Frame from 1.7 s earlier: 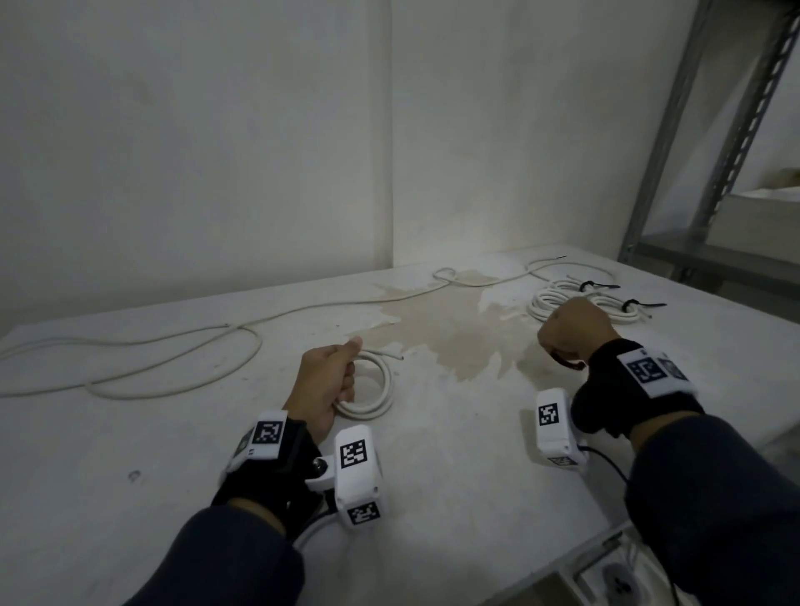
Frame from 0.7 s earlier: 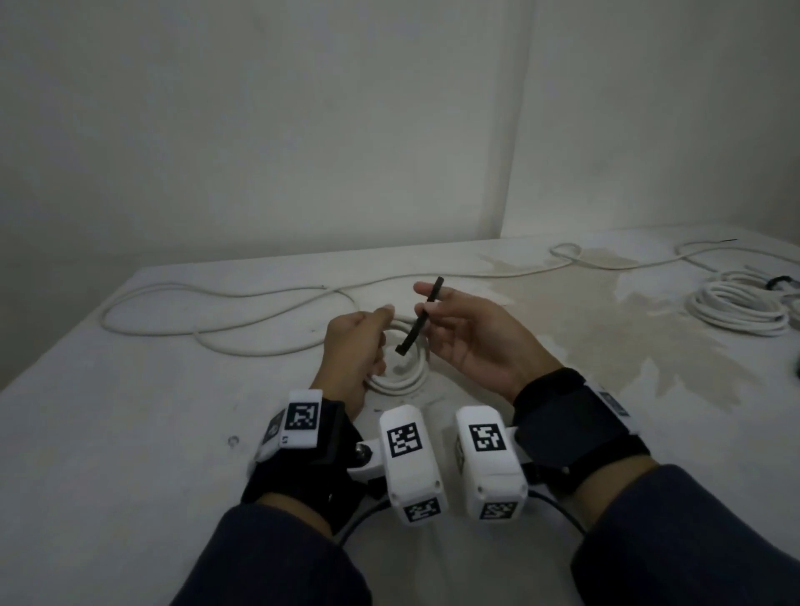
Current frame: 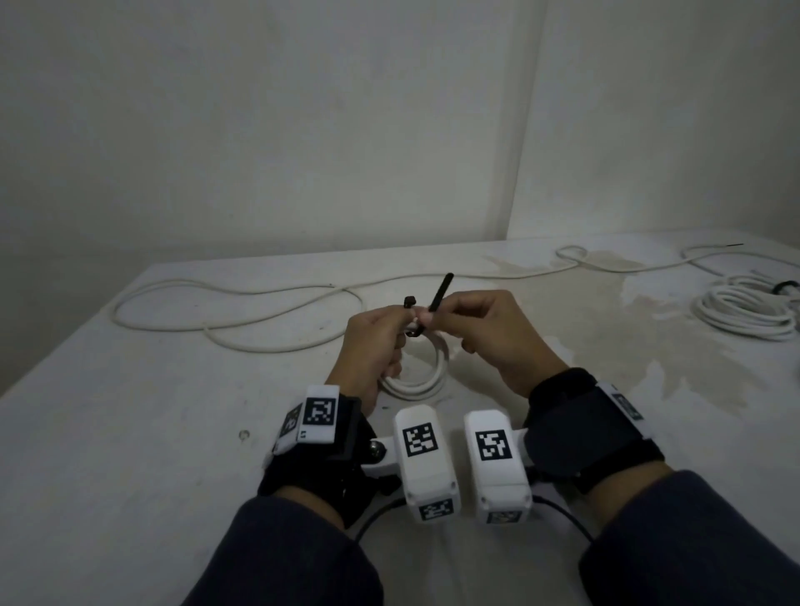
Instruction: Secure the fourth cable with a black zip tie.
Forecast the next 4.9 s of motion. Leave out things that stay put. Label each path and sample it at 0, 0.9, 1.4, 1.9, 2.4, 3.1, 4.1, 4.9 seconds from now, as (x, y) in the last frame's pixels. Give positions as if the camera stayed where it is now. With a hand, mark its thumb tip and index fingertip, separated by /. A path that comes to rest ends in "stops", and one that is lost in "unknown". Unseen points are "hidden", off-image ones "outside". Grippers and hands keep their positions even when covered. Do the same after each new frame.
small coiled white cable: (415, 366) (424, 365) (425, 366) (427, 363) (433, 364) (435, 368) (443, 373) (458, 387)
black zip tie: (430, 310) (426, 319) (427, 319) (435, 319) (444, 320) (447, 329) (468, 297) (505, 316)
left hand: (410, 312)/(425, 318) (420, 307)/(439, 307) (426, 303)/(441, 309) (421, 304)/(437, 296) (432, 302)/(450, 311) (431, 309)/(450, 323) (442, 310)/(457, 322) (473, 328)/(459, 351)
right hand: (424, 319)/(422, 320) (430, 315)/(422, 284) (429, 319)/(422, 292) (432, 311)/(428, 292) (436, 297)/(437, 286) (441, 307)/(439, 308) (454, 302)/(450, 293) (464, 316)/(470, 315)

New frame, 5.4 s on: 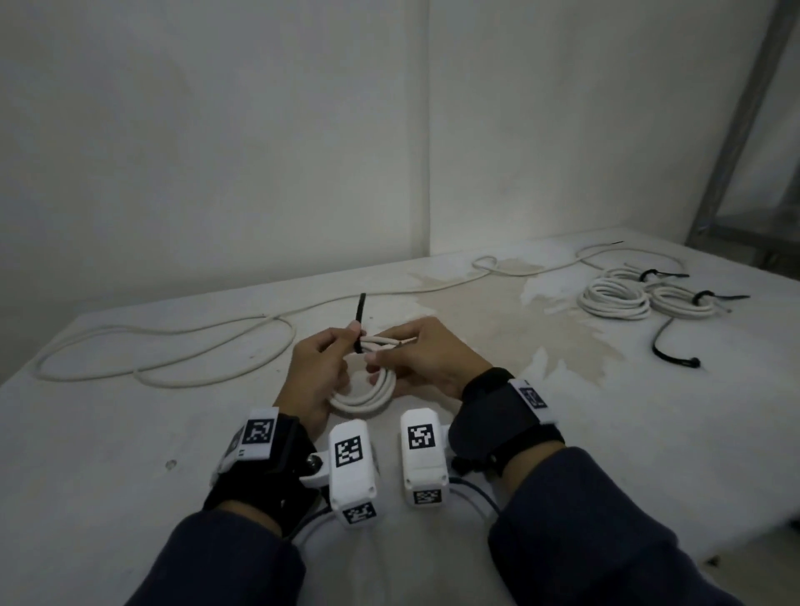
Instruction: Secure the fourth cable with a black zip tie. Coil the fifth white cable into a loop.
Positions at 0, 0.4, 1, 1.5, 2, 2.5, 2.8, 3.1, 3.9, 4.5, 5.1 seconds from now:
small coiled white cable: (364, 379) (486, 313) (574, 268) (567, 273) stops
black zip tie: (359, 325) (481, 281) (601, 255) (523, 278) stops
long white cable: (275, 317) (275, 317) (372, 317) (371, 276) (358, 357) (340, 349) (286, 343) (276, 364) (288, 355) (298, 356) (302, 347)
left hand: (354, 324)/(365, 340) (439, 326)/(439, 318) (447, 288)/(443, 291) (383, 245)/(375, 257) (354, 304)/(353, 314) (409, 294)/(419, 309) (274, 354)/(267, 373) (257, 376)/(266, 376) (244, 360)/(217, 380) (326, 349)/(318, 338) (300, 340)/(301, 348)
right hand: (367, 361)/(365, 354) (495, 313)/(490, 305) (588, 261)/(597, 270) (516, 242)/(520, 250) (465, 228)/(460, 202) (421, 240)/(420, 220) (475, 274)/(474, 287) (451, 298)/(434, 299) (426, 382)/(427, 394) (428, 336)/(442, 336) (460, 311)/(449, 289)

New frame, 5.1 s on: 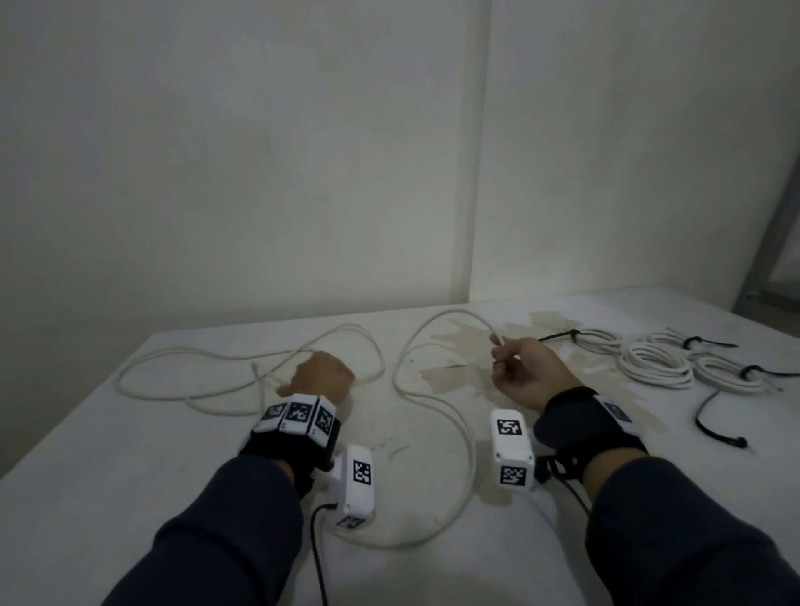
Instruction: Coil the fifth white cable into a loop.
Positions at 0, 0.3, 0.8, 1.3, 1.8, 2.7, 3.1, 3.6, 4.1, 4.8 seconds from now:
long white cable: (344, 381) (309, 379) (299, 374) (294, 369) (285, 400) (273, 396) (273, 385) (285, 385) stops
left hand: (348, 377)/(347, 385) (458, 363)/(442, 394) (370, 407)/(367, 385) (293, 359)/(290, 386) (418, 408)/(410, 460) (355, 377)/(360, 379) (363, 360)/(350, 336) (366, 351)/(372, 335) (402, 381)/(405, 381) (382, 356)/(386, 362)
right hand: (500, 365)/(490, 343) (491, 371)/(492, 347) (504, 365)/(519, 373) (503, 385)/(506, 392) (535, 349)/(524, 346) (480, 347)/(476, 346) (470, 344)/(468, 336) (411, 365)/(417, 355) (395, 403)/(408, 379) (394, 403)/(393, 388)

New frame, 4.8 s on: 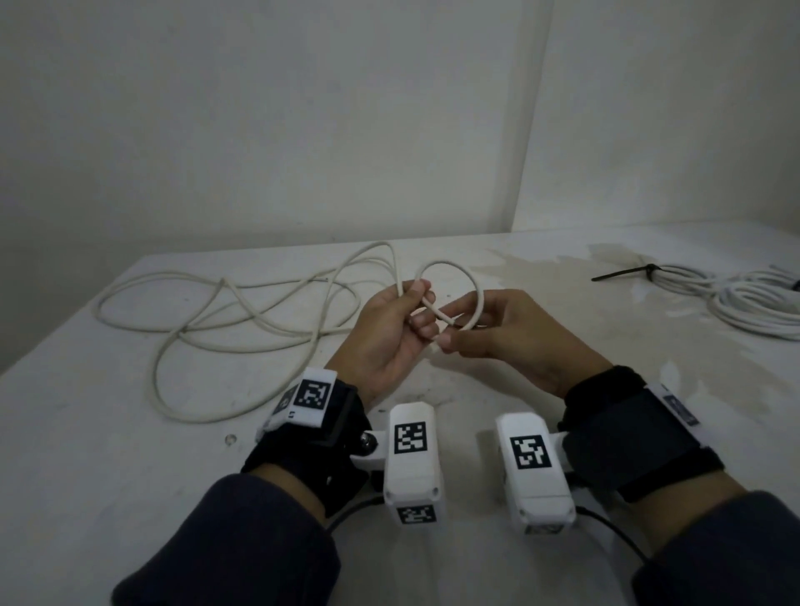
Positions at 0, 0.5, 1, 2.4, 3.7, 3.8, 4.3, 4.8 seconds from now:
long white cable: (294, 319) (295, 317) (301, 316) (310, 306) (318, 322) (317, 323) (325, 324) (325, 328)
left hand: (421, 285)/(428, 292) (417, 280)/(431, 303) (448, 287)/(463, 291) (479, 268)/(472, 302) (431, 256)/(432, 277) (431, 259)/(434, 269) (433, 279)/(449, 292) (443, 281)/(437, 297)
right hand: (439, 345)/(437, 325) (436, 338)/(443, 338) (487, 279)/(482, 283) (472, 280)/(485, 295) (462, 292)/(469, 268) (463, 294)/(463, 282) (474, 304)/(465, 297) (459, 307)/(458, 293)

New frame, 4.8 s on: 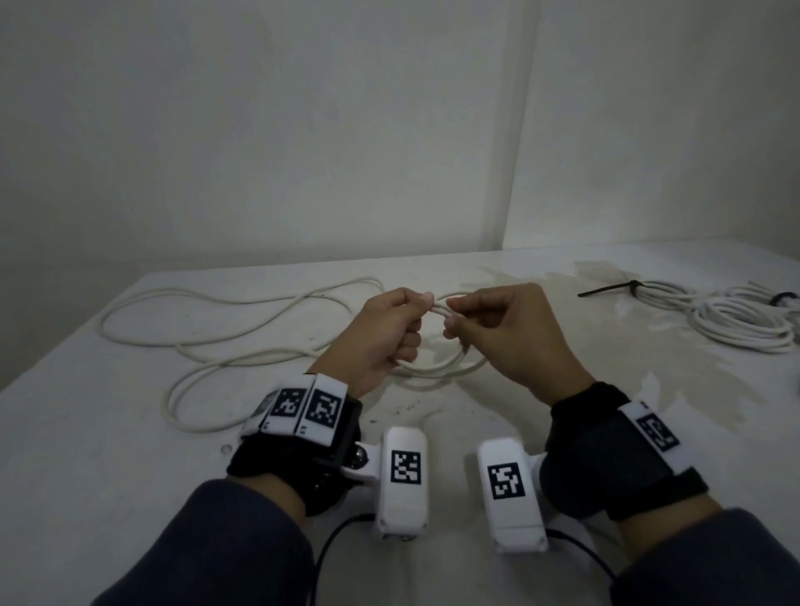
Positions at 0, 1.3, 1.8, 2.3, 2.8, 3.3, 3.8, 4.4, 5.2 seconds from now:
long white cable: (319, 341) (326, 345) (333, 340) (330, 322) (342, 315) (355, 321) (364, 336) (392, 300) (443, 314)
left hand: (432, 296)/(425, 311) (442, 264)/(464, 299) (489, 352)/(479, 432) (404, 306)/(412, 307) (415, 283)/(437, 304) (466, 299)/(460, 326) (465, 332)/(452, 341) (385, 260)/(381, 283) (454, 279)/(436, 297)
right hand: (447, 321)/(445, 307) (463, 271)/(460, 302) (545, 267)/(538, 286) (518, 269)/(518, 287) (477, 289)/(502, 306) (468, 287)/(495, 310) (455, 308)/(455, 305) (524, 327)/(523, 335) (469, 273)/(472, 301)

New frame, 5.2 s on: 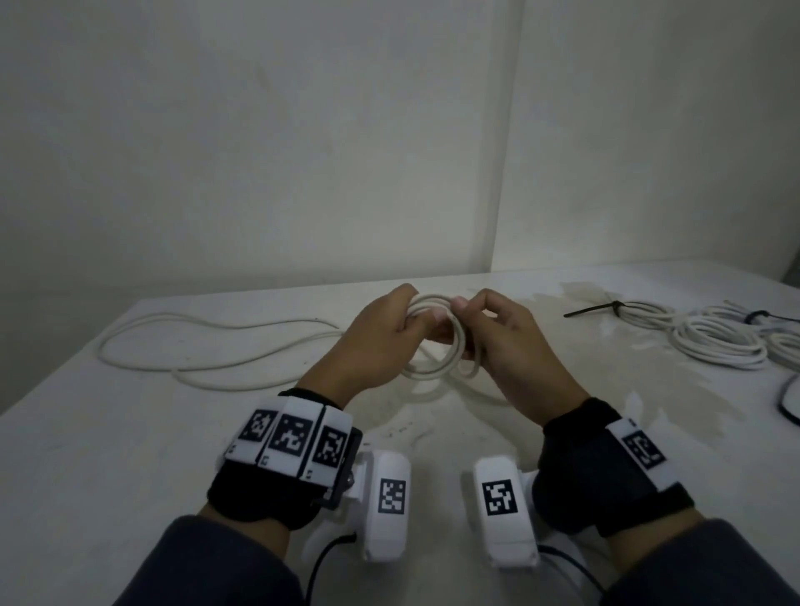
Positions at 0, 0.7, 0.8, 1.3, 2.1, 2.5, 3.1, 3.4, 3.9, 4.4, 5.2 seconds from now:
long white cable: (431, 337) (446, 345) (444, 342) (444, 330) (450, 340) (474, 311) (450, 349) (448, 350) (450, 354) (449, 363) (386, 344)
left hand: (441, 304)/(424, 321) (442, 287)/(439, 325) (437, 284)/(435, 323) (427, 302)/(448, 307) (426, 293)/(449, 313) (443, 341)/(450, 384) (421, 293)/(439, 284) (419, 288)/(437, 293) (422, 291)/(437, 299) (444, 315)/(469, 323) (401, 301)/(402, 317)
right hand: (455, 298)/(458, 325) (461, 292)/(477, 328) (460, 292)/(463, 325) (470, 284)/(469, 312) (472, 288)/(482, 324) (515, 268)/(520, 304) (467, 297)/(477, 333) (464, 298)/(478, 334) (465, 302)/(479, 338) (462, 312)/(471, 340) (456, 283)/(452, 250)

